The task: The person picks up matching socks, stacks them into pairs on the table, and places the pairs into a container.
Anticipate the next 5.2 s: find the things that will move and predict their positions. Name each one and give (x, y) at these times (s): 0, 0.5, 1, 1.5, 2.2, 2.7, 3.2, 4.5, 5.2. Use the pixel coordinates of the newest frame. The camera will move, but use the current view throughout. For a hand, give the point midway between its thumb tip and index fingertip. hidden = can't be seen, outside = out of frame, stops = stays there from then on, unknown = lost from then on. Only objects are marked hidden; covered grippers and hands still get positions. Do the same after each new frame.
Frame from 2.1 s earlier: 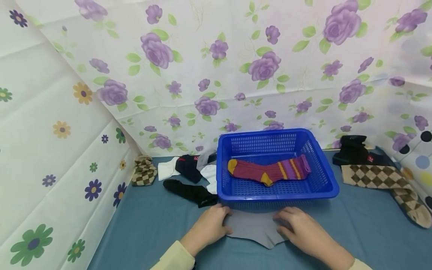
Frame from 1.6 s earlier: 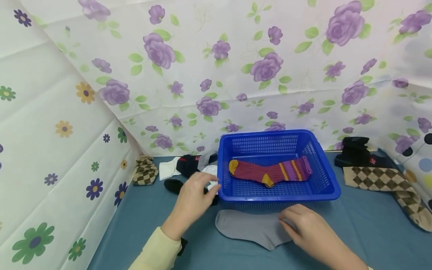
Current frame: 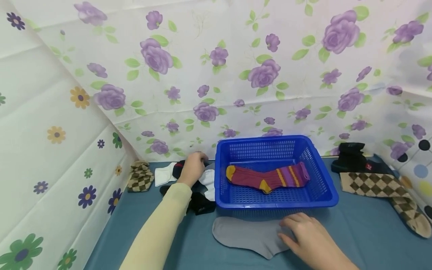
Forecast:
gray ankle sock: (209, 164) (192, 161) (182, 176) (226, 210) (257, 200) (262, 215) (253, 212) (254, 235) (256, 237)
left hand: (203, 159) (182, 140) (176, 147) (226, 177) (255, 187) (257, 210) (227, 197) (213, 212) (219, 220)
right hand: (274, 230) (269, 228) (265, 225) (249, 211) (263, 208) (259, 214) (274, 208) (281, 224) (279, 226)

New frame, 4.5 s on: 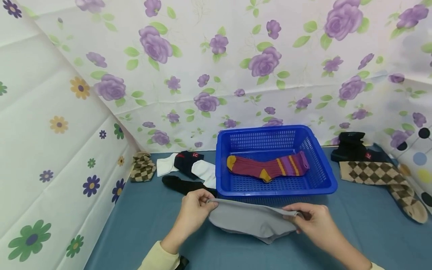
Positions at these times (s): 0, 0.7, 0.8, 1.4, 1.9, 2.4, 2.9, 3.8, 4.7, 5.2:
gray ankle sock: (255, 237) hidden hidden hidden hidden hidden hidden hidden (253, 210) (253, 200)
left hand: (214, 200) (220, 207) (220, 208) (220, 203) (233, 219) (230, 220) (224, 207) (221, 210) (225, 216) (226, 204)
right hand: (280, 210) (278, 213) (279, 213) (280, 209) (260, 225) (263, 229) (274, 216) (278, 212) (278, 220) (282, 211)

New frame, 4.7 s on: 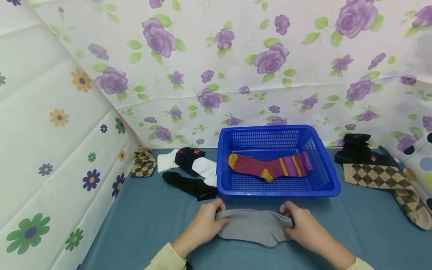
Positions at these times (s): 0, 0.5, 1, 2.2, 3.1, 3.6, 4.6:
gray ankle sock: (255, 212) (257, 201) (266, 162) hidden hidden hidden hidden
gray ankle sock: (255, 227) (257, 215) (266, 176) (267, 161) (264, 163) stops
left hand: (225, 214) (226, 203) (233, 168) (238, 154) (241, 160) (245, 159) (237, 181)
right hand: (278, 220) (283, 212) (292, 170) (285, 153) (277, 165) (277, 163) (266, 187)

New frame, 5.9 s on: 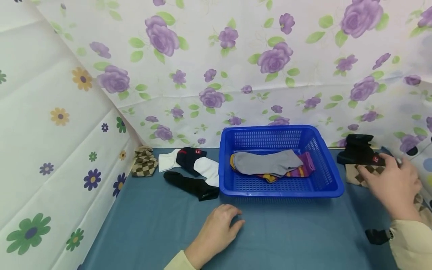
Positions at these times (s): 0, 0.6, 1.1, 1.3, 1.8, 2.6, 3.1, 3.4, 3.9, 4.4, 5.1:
brown argyle sock: (368, 173) (371, 176) (375, 167) (367, 164) (302, 175) (260, 185) (261, 192) (271, 200) (265, 206) (269, 197) (266, 202)
left hand: (241, 216) (236, 216) (237, 215) (237, 214) (248, 209) (260, 191) (259, 193) (261, 201) (266, 204) (260, 203) (229, 208)
right hand: (369, 159) (373, 177) (379, 164) (371, 157) (306, 167) (253, 191) (268, 180) (266, 178) (259, 192) (272, 176) (298, 181)

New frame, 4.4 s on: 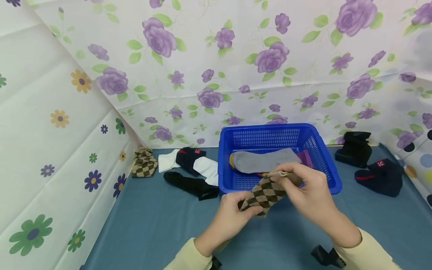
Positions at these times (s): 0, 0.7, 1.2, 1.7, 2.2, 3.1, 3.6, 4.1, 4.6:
brown argyle sock: (266, 194) (264, 200) (258, 223) stops
left hand: (259, 201) (228, 206) (217, 211) (217, 206) (219, 205) (221, 214) (222, 213) (187, 173) (158, 157)
right hand: (270, 174) (296, 179) (292, 214) (290, 209) (286, 211) (286, 217) (277, 216) (286, 194) (287, 186)

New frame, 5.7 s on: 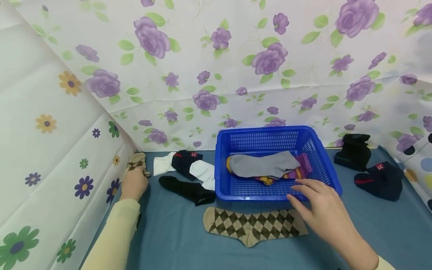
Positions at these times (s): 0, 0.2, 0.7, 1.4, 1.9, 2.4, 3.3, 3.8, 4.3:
brown argyle sock: (137, 164) (140, 169) (184, 159) (267, 191) (272, 190) (261, 198) (268, 208) (240, 198) (253, 202)
left hand: (143, 173) (146, 176) (186, 156) (254, 194) (259, 201) (253, 184) (253, 188) (217, 164) (212, 178)
right hand: (284, 193) (284, 194) (273, 191) (256, 191) (263, 190) (257, 198) (248, 200) (259, 209) (278, 203)

